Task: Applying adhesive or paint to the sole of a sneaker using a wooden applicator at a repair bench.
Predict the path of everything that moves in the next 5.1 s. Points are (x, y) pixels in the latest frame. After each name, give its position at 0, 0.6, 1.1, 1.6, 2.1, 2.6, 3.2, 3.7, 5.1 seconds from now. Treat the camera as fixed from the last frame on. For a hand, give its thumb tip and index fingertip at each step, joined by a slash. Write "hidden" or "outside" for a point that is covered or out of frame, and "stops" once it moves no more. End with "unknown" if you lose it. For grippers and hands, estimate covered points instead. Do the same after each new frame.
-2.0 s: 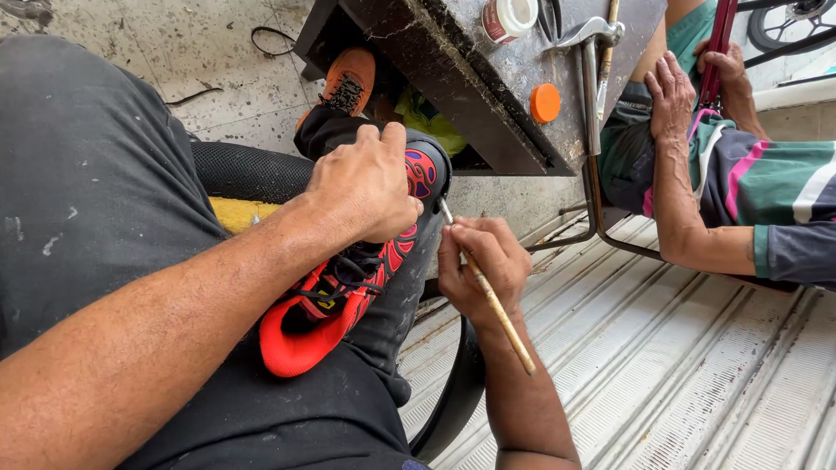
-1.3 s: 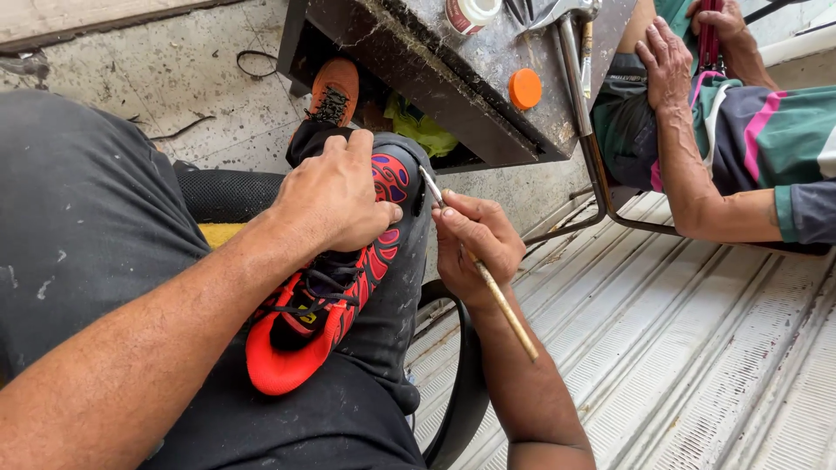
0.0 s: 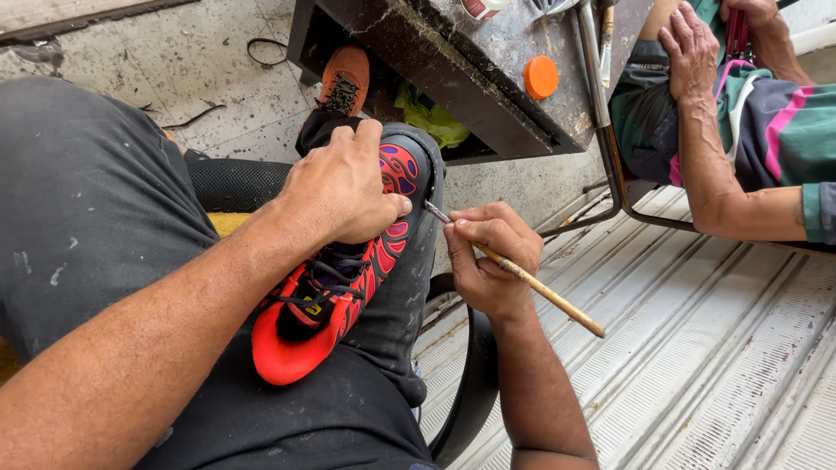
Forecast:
red and black patterned sneaker: (350, 265) (352, 264) (337, 269) (318, 281) (321, 290) (325, 305) (323, 288) (310, 280) (327, 268)
thin wooden-handled brush: (515, 269) (505, 277) (469, 187) (426, 199) (430, 204) (442, 187) (451, 192) (410, 197) (470, 314)
left hand: (406, 202)/(372, 149) (408, 203)/(375, 150) (398, 228)/(385, 157) (380, 241)/(372, 160) (389, 251)/(380, 172) (404, 267)/(396, 187) (387, 254)/(389, 181) (368, 252)/(372, 164) (410, 229)/(396, 152)
right hand: (447, 222)/(454, 230) (447, 232)/(448, 243) (445, 209)/(419, 213) (395, 216)/(369, 230) (412, 214)/(403, 248) (425, 202)/(438, 252) (421, 216)/(420, 252) (397, 226)/(372, 214) (467, 302)/(470, 305)

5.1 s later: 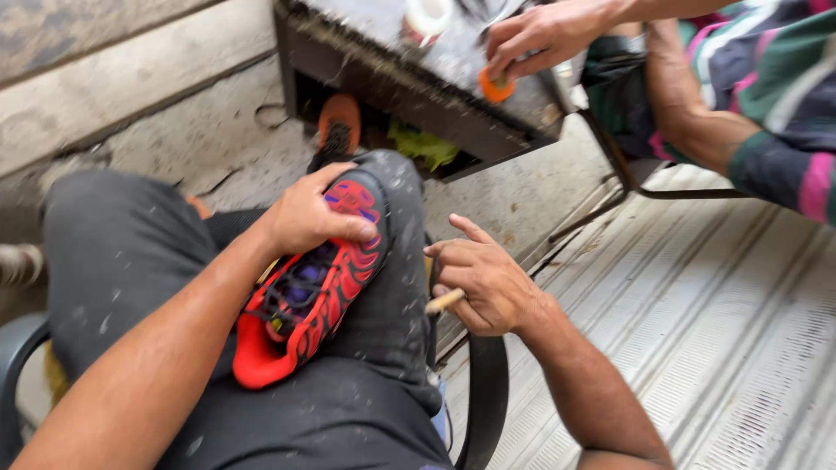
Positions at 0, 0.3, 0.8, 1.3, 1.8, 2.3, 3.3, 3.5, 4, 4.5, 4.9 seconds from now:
red and black patterned sneaker: (313, 281) (317, 292) (340, 282) (347, 278) (354, 293) (353, 295) (340, 317) (339, 318) (349, 310) (336, 256) (339, 247)
thin wooden-handled brush: (445, 302) (442, 258) (503, 210) (419, 151) (411, 160) (453, 199) (490, 295) (487, 286) (494, 280) (518, 170) (472, 187)
left hand: (379, 233)/(364, 169) (376, 258)/(363, 175) (389, 241)/(357, 185) (406, 231)/(385, 178) (419, 239)/(392, 188) (367, 317)/(350, 234) (286, 391)/(232, 288) (289, 358)/(234, 293) (282, 360)/(254, 287) (294, 330)/(309, 313) (277, 324)/(313, 298)
right hand: (438, 290)/(447, 294) (446, 243)/(439, 238) (468, 215)/(461, 208) (411, 176)/(416, 206) (405, 192)/(426, 211) (431, 211)/(441, 240) (428, 296)/(438, 239) (429, 295)/(439, 241) (438, 279)/(450, 220) (476, 181)/(465, 163) (439, 207)/(433, 186)

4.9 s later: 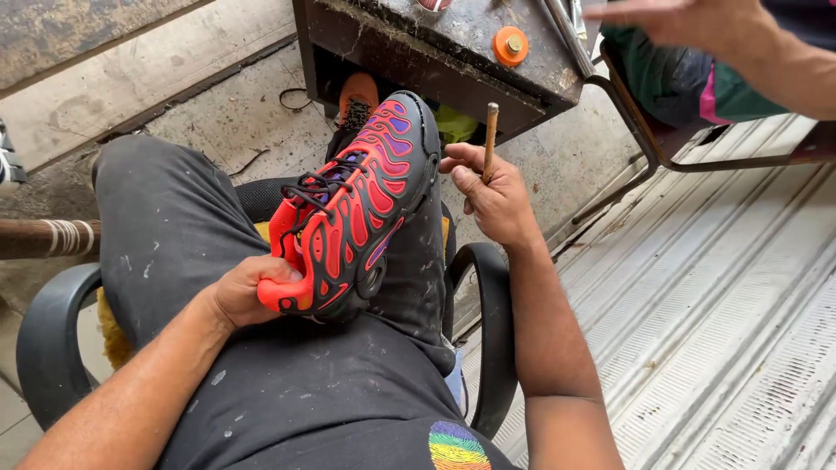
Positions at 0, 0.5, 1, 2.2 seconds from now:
red and black patterned sneaker: (359, 211) (376, 225) (377, 232) (361, 247)
thin wooden-handled brush: (489, 150) (467, 169) (470, 170) (576, 166)
left hand: (301, 283)/(335, 260) (353, 312)/(372, 274) (415, 188)/(343, 108) (409, 185)/(409, 119)
right hand: (455, 171)/(449, 151) (447, 187)/(439, 158) (441, 191)/(435, 161) (566, 148)/(512, 144)

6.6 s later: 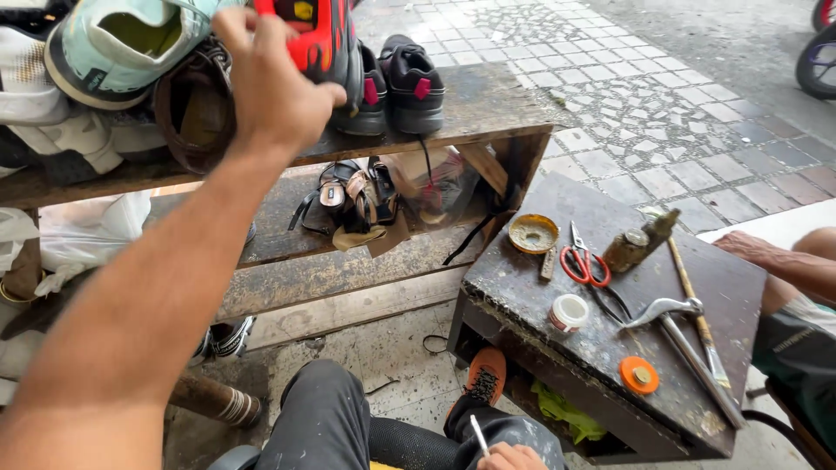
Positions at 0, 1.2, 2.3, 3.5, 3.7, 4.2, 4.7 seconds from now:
red and black patterned sneaker: (311, 42) outside outside outside outside (450, 468) outside
thin wooden-handled brush: (481, 441) outside outside outside outside outside outside
left hand: (351, 92)/(288, 39) outside/(498, 402) (541, 443)/(525, 428) outside/(562, 433) outside/(562, 438) outside/(487, 388) (423, 461)/(435, 404)
right hand: (476, 446)/outside (554, 459)/(537, 440) (566, 461)/(598, 444) outside outside outside outside

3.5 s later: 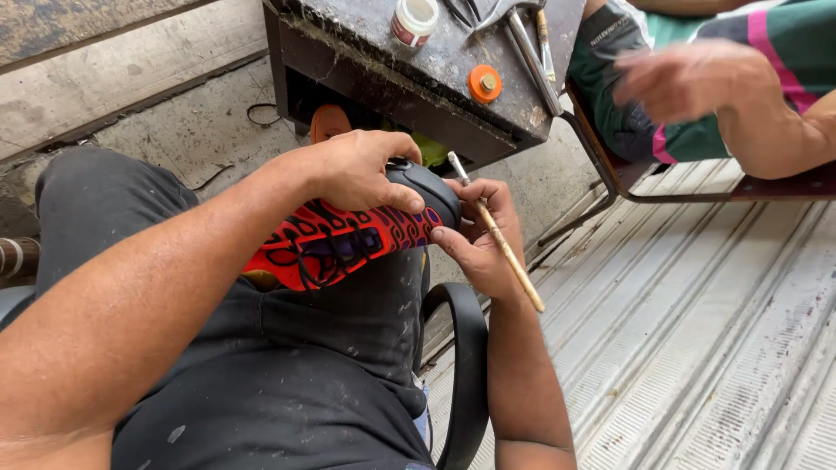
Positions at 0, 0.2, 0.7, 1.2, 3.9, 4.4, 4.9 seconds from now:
red and black patterned sneaker: (350, 235) (370, 243) (311, 229) (256, 256) hidden hidden hidden
thin wooden-handled brush: (496, 232) (492, 240) (496, 242) (419, 290) (525, 173) (557, 133) (566, 133)
left hand: (424, 200)/(420, 162) (399, 282)/(422, 165) (350, 234)/(332, 133) (276, 233)/(272, 170) unknown
right hand: (432, 234)/(466, 197) (432, 231)/(466, 202) (443, 222)/(464, 200) (364, 290)/(380, 254) (476, 151)/(475, 147) (530, 106)/(532, 104) (527, 113)/(529, 110)

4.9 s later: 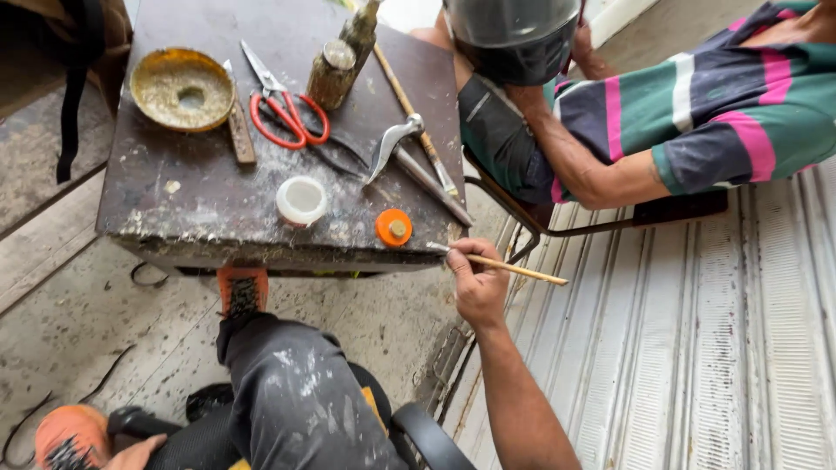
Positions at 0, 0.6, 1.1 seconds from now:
thin wooden-handled brush: (496, 264) (504, 234) (500, 223)
left hand: (174, 463)/(173, 427) (181, 465)/(149, 436) outside/(146, 439)
right hand: (452, 250)/(453, 249) (462, 225)/(467, 233) (464, 217)/(468, 223)

